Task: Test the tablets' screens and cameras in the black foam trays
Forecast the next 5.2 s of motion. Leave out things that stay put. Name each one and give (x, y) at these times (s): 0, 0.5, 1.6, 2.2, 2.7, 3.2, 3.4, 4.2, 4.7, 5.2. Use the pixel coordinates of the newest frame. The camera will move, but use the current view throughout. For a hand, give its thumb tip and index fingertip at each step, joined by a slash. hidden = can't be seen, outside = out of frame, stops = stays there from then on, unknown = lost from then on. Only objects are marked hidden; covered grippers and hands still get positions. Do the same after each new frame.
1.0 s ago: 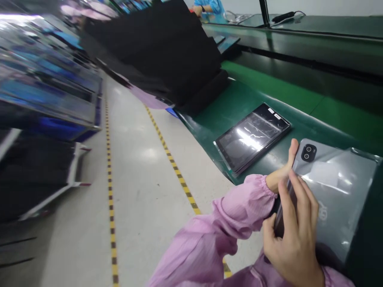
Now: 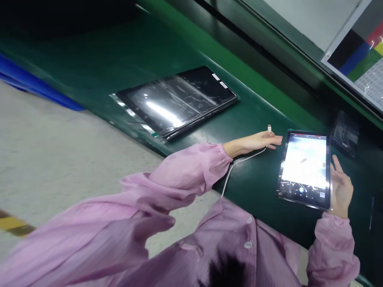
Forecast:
grey tablet with protective film: (305, 169) (297, 168) (305, 145) (304, 145) (356, 122) outside outside outside stops
white charging cable: (239, 161) (242, 161) (239, 167) (241, 167) (263, 164) (287, 147) (286, 149) (283, 149) stops
left hand: (284, 140)/(279, 143) (281, 151)/(280, 142) (275, 167)/(270, 148) (278, 161)/(268, 148) (304, 133)/(278, 131) (311, 172)/(294, 158) (314, 174)/(296, 160) (315, 173)/(291, 156) (314, 176)/(290, 157) (314, 175)/(292, 159)
right hand: (332, 168)/(334, 155) (318, 166)/(327, 157) (320, 160)/(332, 156) (328, 160)/(328, 152) outside outside outside outside outside outside

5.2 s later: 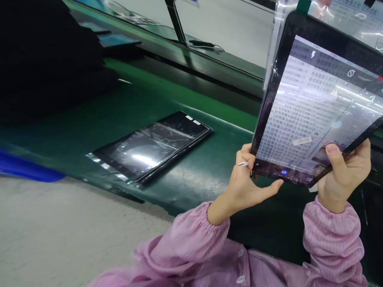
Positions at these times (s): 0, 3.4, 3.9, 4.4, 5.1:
black tablet with marker writing on its film: hidden (315, 134) (285, 161) (254, 189) (266, 193)
white charging cable: (242, 164) hidden hidden (230, 195) (235, 183)
black foam pad: hidden (321, 147) (291, 183) (258, 223) (262, 202)
right hand: (327, 143)/(347, 131) (331, 150)/(331, 151) unknown

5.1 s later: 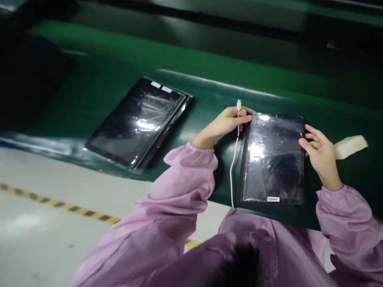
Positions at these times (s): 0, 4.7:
white charging cable: (234, 155) (120, 175)
left hand: (255, 120)/(235, 119) (107, 162)/(132, 172)
right hand: (299, 139)/(303, 126) (144, 72)/(169, 76)

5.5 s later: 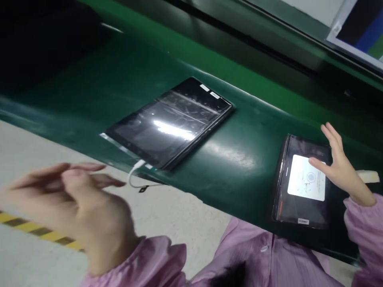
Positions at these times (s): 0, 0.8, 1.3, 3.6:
black tablet with marker writing on its film: (305, 181) (305, 181) (305, 181) outside
left hand: (97, 165)/(90, 172) (287, 127)/(286, 134) (289, 130)/(286, 136) (324, 162)/(301, 117)
right hand: (308, 159)/(320, 126) (324, 175)/(320, 164) (313, 195)/(307, 191) outside

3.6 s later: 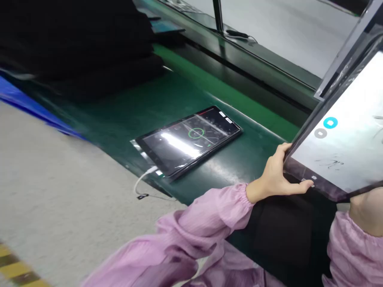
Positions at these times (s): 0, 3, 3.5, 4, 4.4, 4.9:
black tablet with marker writing on its film: (350, 128) hidden (299, 186) stops
left hand: (312, 185)/(294, 145) (98, 98)/(77, 100) unknown

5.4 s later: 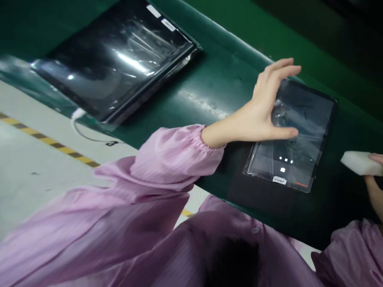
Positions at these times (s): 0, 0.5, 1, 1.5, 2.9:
white sponge block: (362, 163) (355, 150) (349, 150) (348, 152) (363, 167)
left hand: (302, 130)/(301, 71) (312, 165)/(314, 129) (311, 171)/(320, 138) (300, 113)/(305, 72) (281, 81)/(283, 87)
right hand: (363, 170)/(366, 156) (333, 153)/(361, 141) (332, 154)/(349, 140) (333, 155)/(349, 141) (322, 177)/(300, 167)

